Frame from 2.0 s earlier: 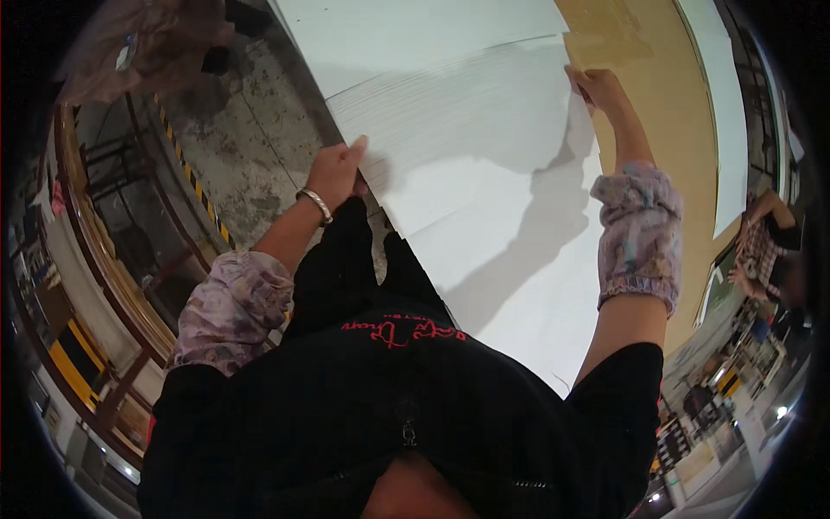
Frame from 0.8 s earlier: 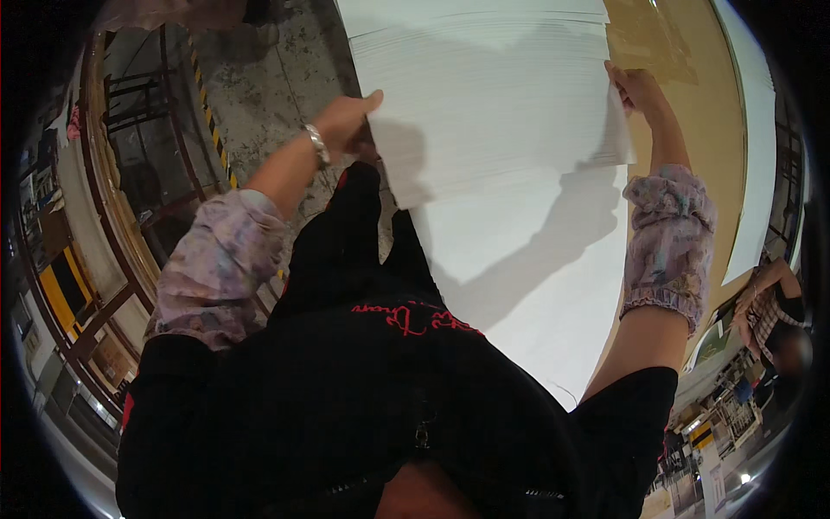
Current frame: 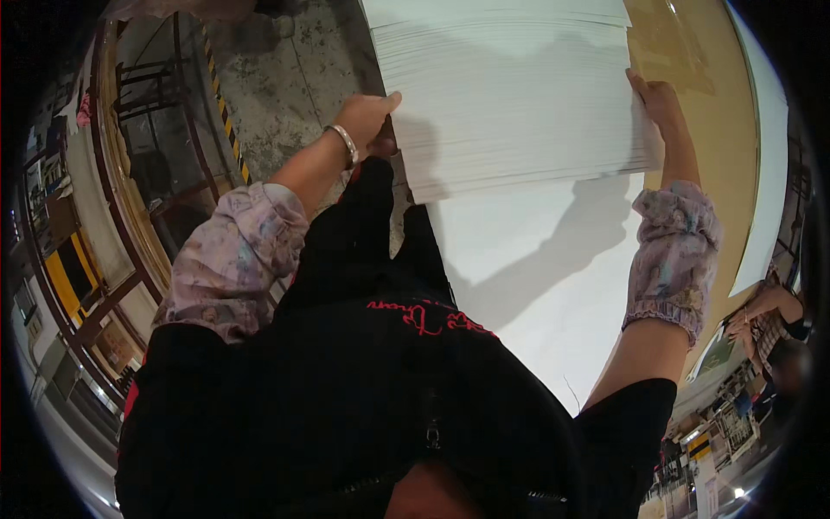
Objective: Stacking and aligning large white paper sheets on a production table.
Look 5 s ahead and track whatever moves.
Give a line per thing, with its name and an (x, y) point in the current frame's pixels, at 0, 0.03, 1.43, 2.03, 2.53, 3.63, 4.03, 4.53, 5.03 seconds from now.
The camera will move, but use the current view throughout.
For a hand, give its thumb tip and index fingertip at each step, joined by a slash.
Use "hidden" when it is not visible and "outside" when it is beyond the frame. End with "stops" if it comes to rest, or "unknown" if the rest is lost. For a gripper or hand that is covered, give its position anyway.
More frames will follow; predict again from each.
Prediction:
fanned stack of white paper sheets: (519, 104) (516, 102) (517, 93) (518, 88) (527, 84) (524, 80) (522, 76) (524, 85) (521, 83)
left hand: (396, 90)/(401, 117) (397, 94)/(398, 119) (415, 109)/(402, 121) (427, 132)/(414, 133) (439, 131)/(425, 132) (445, 179)/(437, 153) (453, 173)/(441, 152) stops
right hand: (626, 71)/(637, 98) (623, 71)/(635, 98) (630, 86)/(633, 99) (631, 108)/(631, 112) (637, 111)/(638, 115) (528, 182)/(516, 166) (526, 182)/(512, 166) (507, 154)/(505, 166) (508, 152)/(506, 163)

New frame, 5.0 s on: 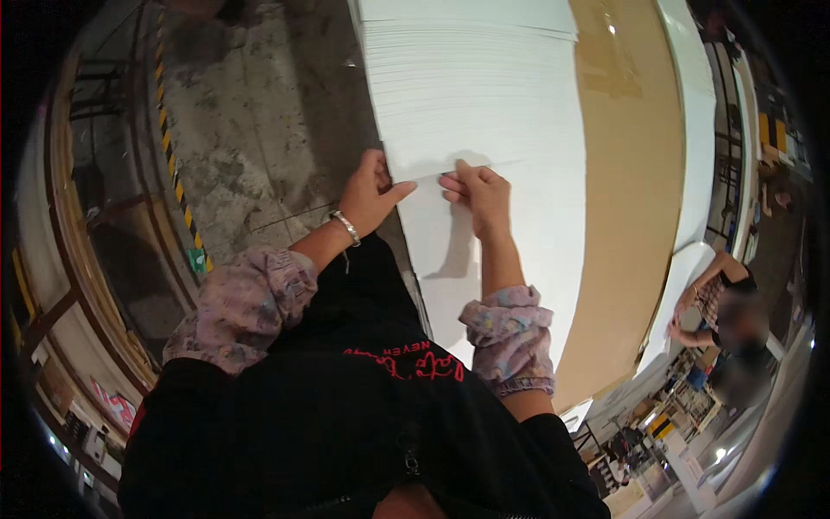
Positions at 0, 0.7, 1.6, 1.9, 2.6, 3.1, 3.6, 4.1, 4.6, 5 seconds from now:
fanned stack of white paper sheets: (477, 101) (477, 93) (477, 91) (477, 90) (477, 94) (479, 86) stops
left hand: (408, 182)/(391, 166) (402, 176)/(389, 166) (403, 173)/(391, 170) (405, 165)/(394, 168) (408, 173)/(398, 171) (408, 160)/(395, 164) (407, 164)/(393, 170) (406, 161)/(399, 163) (404, 157)/(395, 168) (403, 154)/(394, 168)
right hand: (462, 163)/(458, 175) (460, 171)/(453, 170) (452, 164)/(444, 173) (460, 162)/(447, 164) (449, 154)/(454, 162) (451, 150)/(455, 154) (431, 144)/(438, 111) (434, 142)/(439, 110) (432, 142)/(439, 107) (439, 149)/(449, 123)

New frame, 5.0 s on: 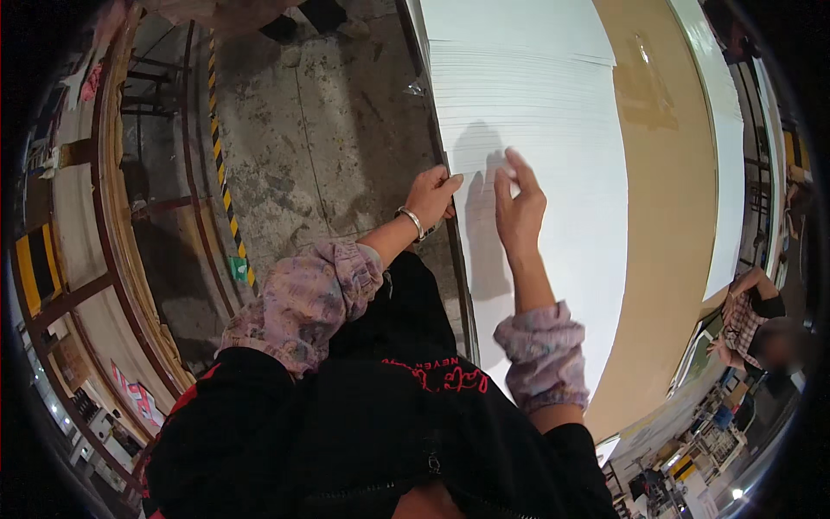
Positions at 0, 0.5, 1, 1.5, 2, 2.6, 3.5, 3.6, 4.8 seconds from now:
fanned stack of white paper sheets: (529, 114) (532, 110) (529, 104) (529, 101) (531, 102) (531, 95) (531, 99) (530, 98) (518, 91)
left hand: (462, 177)/(453, 190) (464, 170)/(455, 181) (465, 170)/(449, 179) (463, 161)/(452, 176) (463, 160)/(456, 175) (470, 159)/(452, 174) (458, 154)/(445, 168) stops
right hand: (497, 172)/(506, 149) (533, 161)/(528, 164) (526, 152)/(527, 161) (526, 157)/(514, 159) (517, 151)/(513, 157) (514, 145)/(511, 155) (516, 147)/(503, 157) (519, 146)/(505, 155) (504, 137)/(503, 145)

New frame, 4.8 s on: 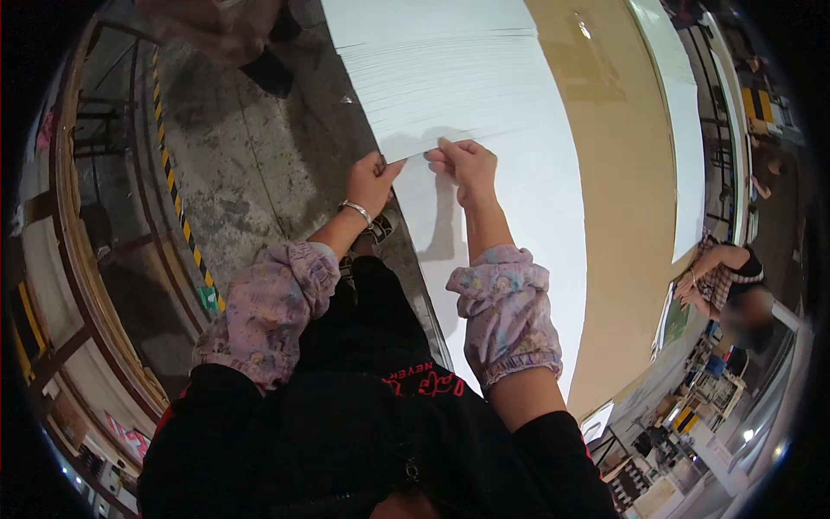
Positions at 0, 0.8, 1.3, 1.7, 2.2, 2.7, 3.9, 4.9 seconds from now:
left hand: (404, 162)/(389, 177) (395, 165)/(373, 176) (396, 163)/(383, 172) (396, 173)/(384, 174) (393, 174)/(384, 171) (401, 155)/(399, 162) (395, 137)/(391, 152) (382, 155)/(373, 158)
right hand: (443, 140)/(444, 148) (467, 140)/(464, 149) (553, 119)/(565, 120) (560, 121)/(566, 119) (561, 121)/(568, 115) (570, 117)/(576, 116) (556, 113)/(560, 121) (483, 158)/(484, 141)

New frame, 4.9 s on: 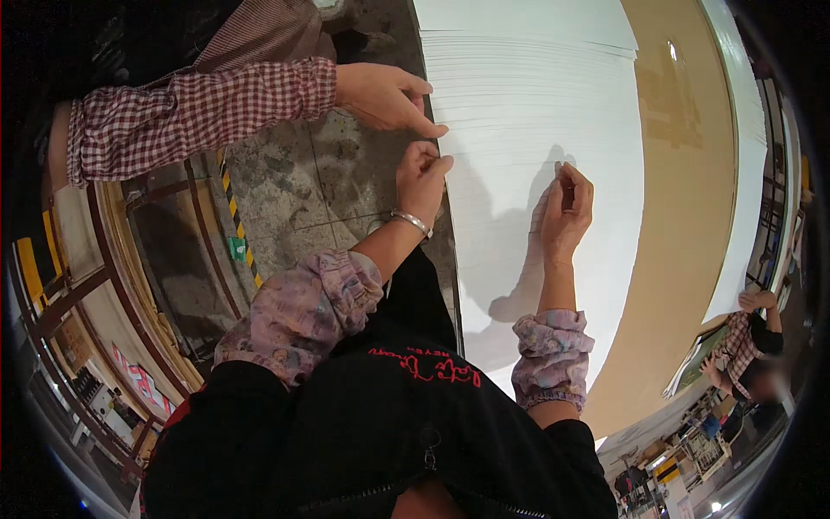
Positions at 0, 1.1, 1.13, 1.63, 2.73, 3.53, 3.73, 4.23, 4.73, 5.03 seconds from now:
right hand: (559, 185)/(564, 168) (506, 145)/(508, 154) (507, 144)/(508, 153) (510, 157)/(498, 157) (506, 141)/(505, 147) (520, 144)/(505, 144) (524, 144)/(508, 141) (498, 170)/(512, 135) (499, 167)/(512, 134) (505, 169)/(519, 135)

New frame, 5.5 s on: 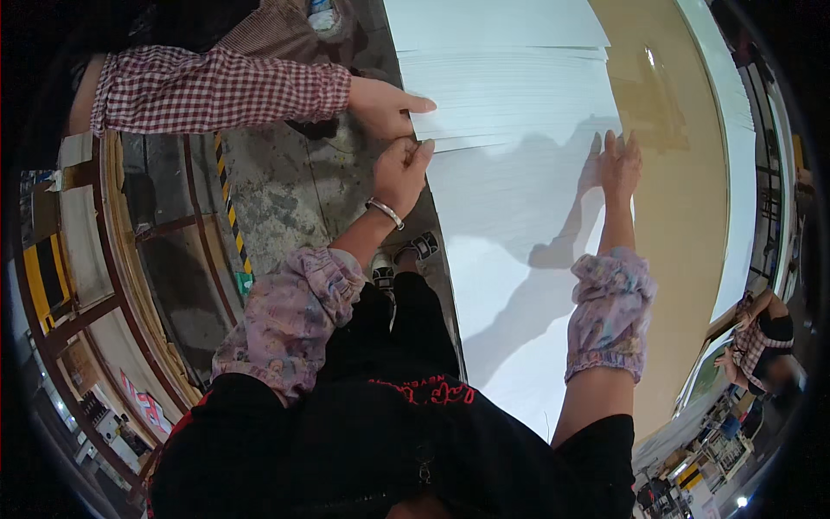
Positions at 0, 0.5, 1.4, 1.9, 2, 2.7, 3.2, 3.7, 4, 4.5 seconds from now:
fanned stack of white paper sheets: (514, 101) (509, 107) (504, 108) (498, 71) stops
left hand: (431, 145)/(421, 163) (429, 147)/(415, 162) (419, 151)/(408, 166) (431, 151)/(393, 126) (432, 150)/(394, 125) (418, 143)/(402, 119) (422, 141)/(415, 131) (435, 141)/(430, 129) stops
right hand: (607, 135)/(633, 132) (599, 130)/(622, 128) (615, 130)/(619, 129) (617, 128)/(619, 126) (617, 127)/(619, 127) (613, 131)/(622, 129) (519, 146)/(517, 136) (500, 141)/(492, 135) (482, 137)/(470, 134) (481, 134)/(469, 132)

